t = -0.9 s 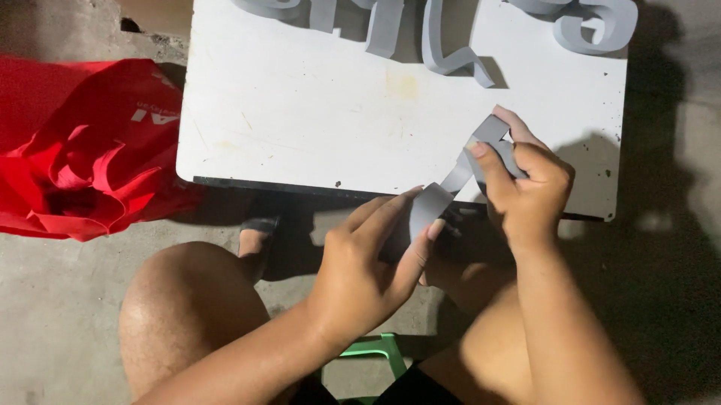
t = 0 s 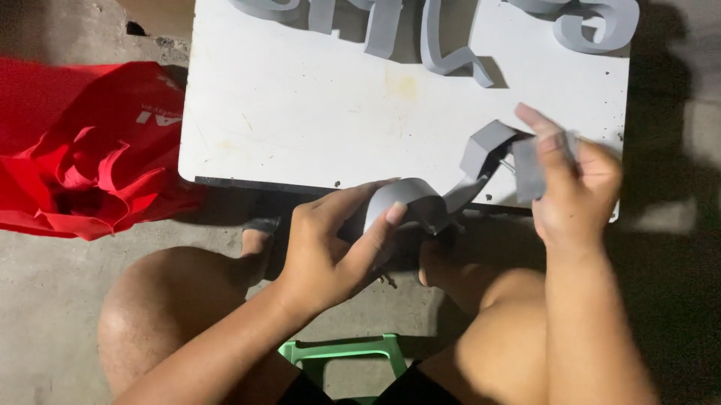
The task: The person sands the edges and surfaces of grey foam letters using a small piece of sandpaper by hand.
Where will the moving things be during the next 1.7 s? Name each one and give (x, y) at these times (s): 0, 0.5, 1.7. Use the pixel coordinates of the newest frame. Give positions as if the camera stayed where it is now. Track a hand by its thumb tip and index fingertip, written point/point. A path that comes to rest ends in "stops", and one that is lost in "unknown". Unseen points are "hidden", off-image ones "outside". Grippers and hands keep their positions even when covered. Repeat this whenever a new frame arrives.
grey curved foam letter: (448, 198) (476, 220) (407, 217)
small grey sandpaper piece: (537, 166) (554, 135) (535, 181)
left hand: (395, 209)/(386, 219) (419, 255)/(427, 223) (405, 249)/(416, 196)
right hand: (549, 136)/(527, 140) (573, 112)/(549, 163) (519, 183)/(548, 143)

